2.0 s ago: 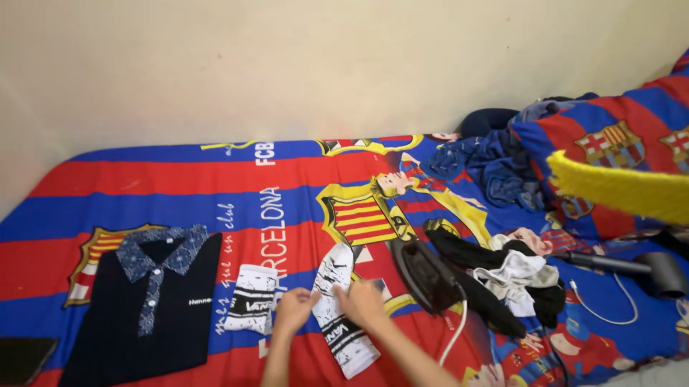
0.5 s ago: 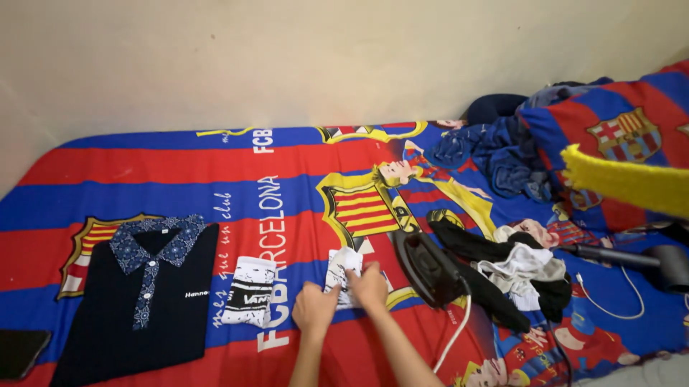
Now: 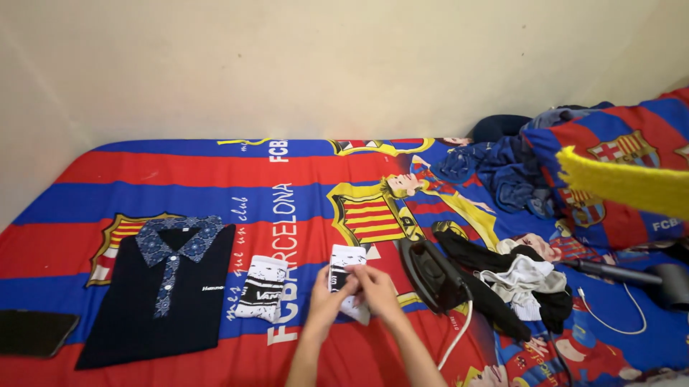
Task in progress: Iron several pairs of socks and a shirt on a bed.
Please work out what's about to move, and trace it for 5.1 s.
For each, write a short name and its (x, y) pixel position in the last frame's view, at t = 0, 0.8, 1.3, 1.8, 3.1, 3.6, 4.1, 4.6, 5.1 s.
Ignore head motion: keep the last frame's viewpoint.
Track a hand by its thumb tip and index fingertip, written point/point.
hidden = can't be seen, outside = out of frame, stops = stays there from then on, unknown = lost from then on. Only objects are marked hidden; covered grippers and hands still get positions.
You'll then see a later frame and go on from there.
white Vans sock: (348, 282) (265, 291) (255, 264) (265, 284) stops
plain black sock: (497, 311) (497, 311) (497, 311) hidden (331, 288) (332, 276) (329, 280) (329, 282) (323, 284)
left hand: (350, 281)/(343, 268) (258, 301)/(245, 284) (259, 291)/(257, 273) (283, 271)/(276, 248) (303, 236)/(302, 235) (342, 309)/(338, 287) (341, 300)/(328, 288) (339, 313)/(327, 290) (321, 308)/(314, 295)
right hand: (358, 268)/(352, 274) (276, 270)/(287, 265) (255, 290)/(259, 262) (451, 251)/(450, 235) (347, 312)/(346, 293) (347, 323)/(353, 286) (353, 298)/(352, 290) (352, 309)/(356, 291) (351, 303)/(351, 291)

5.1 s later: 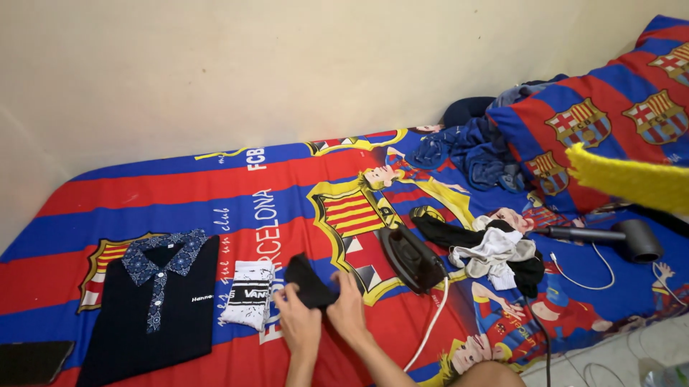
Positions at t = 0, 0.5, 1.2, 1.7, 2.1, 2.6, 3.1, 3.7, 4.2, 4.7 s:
plain black sock: (309, 283) (321, 286) (329, 302) (340, 281) (343, 286) (311, 291) (317, 288) (322, 283) (321, 283) (340, 253)
left hand: (308, 305)/(300, 293) (310, 305)/(307, 297) (320, 301)/(323, 289) (330, 283)/(324, 279) (326, 281)/(322, 276) (242, 278)/(236, 289) (244, 267)/(237, 271) (255, 260)/(247, 263) (252, 261)/(245, 263) (274, 240)/(279, 231)
right hand: (336, 297)/(335, 285) (336, 296)/(339, 287) (345, 288)/(339, 282) (336, 278)/(330, 275) (334, 281)/(334, 264) (363, 291)/(360, 288) (376, 288)/(372, 285) (377, 279)/(364, 272) (374, 282)/(376, 277) (390, 269)/(389, 263)

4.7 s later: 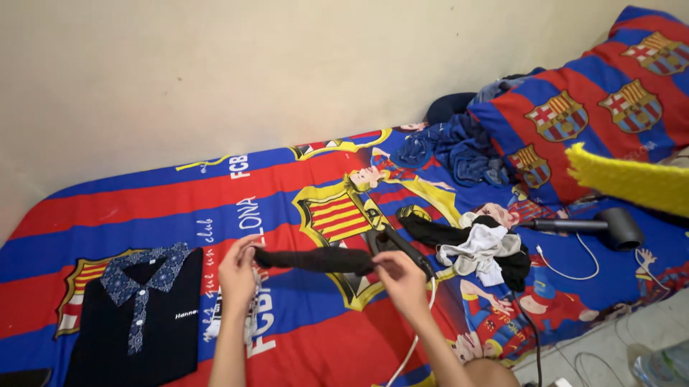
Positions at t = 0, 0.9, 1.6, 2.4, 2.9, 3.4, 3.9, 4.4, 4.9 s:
plain black sock: (318, 260) (315, 290) (310, 286) stops
black clothes iron: (398, 252) (388, 272) (332, 260) (324, 266) (323, 265) (330, 262) stops
left hand: (254, 249)/(259, 239) (292, 265)/(277, 256) (330, 310)/(276, 288) (324, 316)/(274, 282) (323, 317)/(271, 281) (323, 318)/(271, 281) (324, 315)/(272, 280) (325, 316)/(274, 281) (322, 309)/(272, 280)
right hand: (373, 272)/(372, 265) (375, 253)/(389, 251) (306, 250)/(324, 243) (304, 266)/(319, 251) (301, 263)/(321, 251) (303, 257)/(331, 248) (304, 249)/(333, 243) (300, 248)/(328, 241) (298, 246)/(327, 241)

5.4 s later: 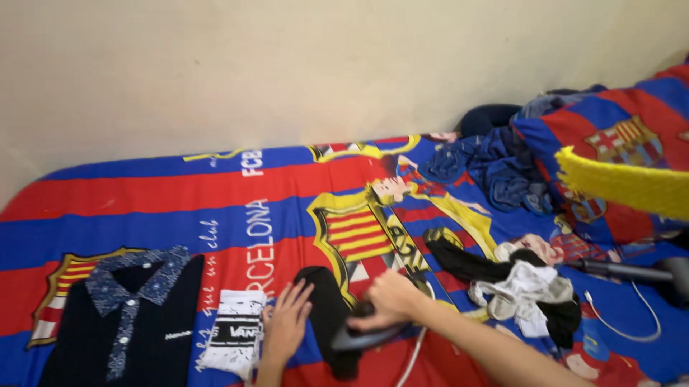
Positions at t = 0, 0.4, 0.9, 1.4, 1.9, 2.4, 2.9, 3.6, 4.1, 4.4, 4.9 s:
plain black sock: (327, 314) (327, 314) (327, 314) (337, 310) (369, 273) (325, 317) (305, 326) stops
black clothes iron: (375, 324) (374, 323) (380, 319) (433, 291) (434, 290) (397, 305) (359, 314) (366, 305) (327, 331) (329, 332) (378, 304)
left hand: (311, 303)/(313, 284) (311, 303)/(311, 284) (311, 307)/(311, 285) (353, 352)/(347, 325) (321, 269)/(330, 251) (292, 321)/(275, 315) (301, 330)/(286, 309) (292, 344)/(277, 326) (279, 349)/(268, 342) stops
right hand: (351, 325)/(378, 307) (355, 321)/(376, 312) (368, 322)/(385, 310) (408, 253)/(431, 268) (407, 254)/(428, 269) (374, 274)/(403, 286) (337, 289)/(365, 288) (338, 280)/(365, 283) (304, 310)/(336, 311) (301, 308)/(332, 312) (353, 269)/(380, 280)

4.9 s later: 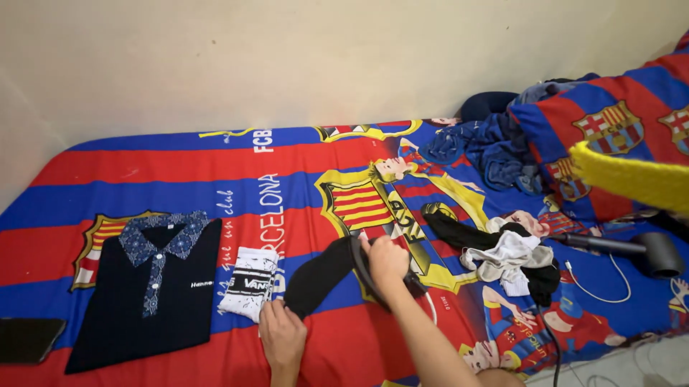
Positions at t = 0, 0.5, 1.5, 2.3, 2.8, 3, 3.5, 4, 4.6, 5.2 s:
plain black sock: (319, 276) (319, 276) (332, 262) (319, 260) stops
black ankle sock: (543, 284) (543, 284) (543, 284) (543, 284) (543, 284) (545, 291) (577, 237) (417, 228) (370, 291) (362, 280)
black sock with white logo: hidden hidden hidden hidden hidden hidden hidden (506, 258) (523, 246) (523, 246)
black clothes iron: (381, 270) (425, 266) (439, 261) stops
left hand: (287, 309)/(282, 305) (296, 306)/(293, 317) (313, 271)/(317, 257) (308, 283)/(298, 292) (307, 280)/(299, 287) (308, 278)/(300, 286) (296, 282)/(281, 280) (362, 265)/(353, 243) (365, 270)/(336, 262) (364, 284)/(366, 272)
right hand: (358, 240)/(382, 252) (401, 234)/(424, 233) (356, 275)/(354, 262) (325, 247)/(342, 227) (394, 228)/(395, 213) (544, 265)/(561, 266) (596, 219)/(609, 217) (460, 232)/(444, 186) (383, 284)/(382, 275) (378, 287)/(378, 279)

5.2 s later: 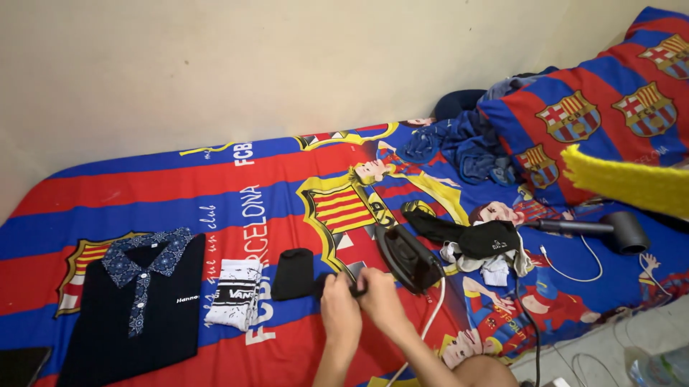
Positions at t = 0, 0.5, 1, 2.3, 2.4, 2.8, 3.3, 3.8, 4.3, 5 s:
black ankle sock: (342, 285) (335, 293) (341, 300) (337, 296) (332, 295) (345, 310) (350, 297) (353, 306) (350, 286) hidden
black clothes iron: (408, 258) (408, 258) (408, 258) (408, 258) (408, 258) (408, 258) (408, 258) (404, 263) (381, 268) (355, 297)
left hand: (346, 289)/(346, 277) (337, 304)/(334, 294) (334, 305)/(327, 285) (301, 289)/(308, 287) (287, 289)/(293, 281) (290, 294)/(295, 285) (331, 275)/(326, 255) (362, 329)/(345, 293) (335, 287)/(324, 269) (332, 320)/(318, 295)
right hand: (359, 290)/(359, 282) (356, 302)/(350, 292) (347, 305)/(341, 285) (373, 284)/(369, 278) (380, 283)/(375, 277) (383, 292)/(364, 294) (362, 333)/(370, 322) (393, 242)/(412, 239) (369, 238)/(383, 249) (344, 266)/(360, 268)

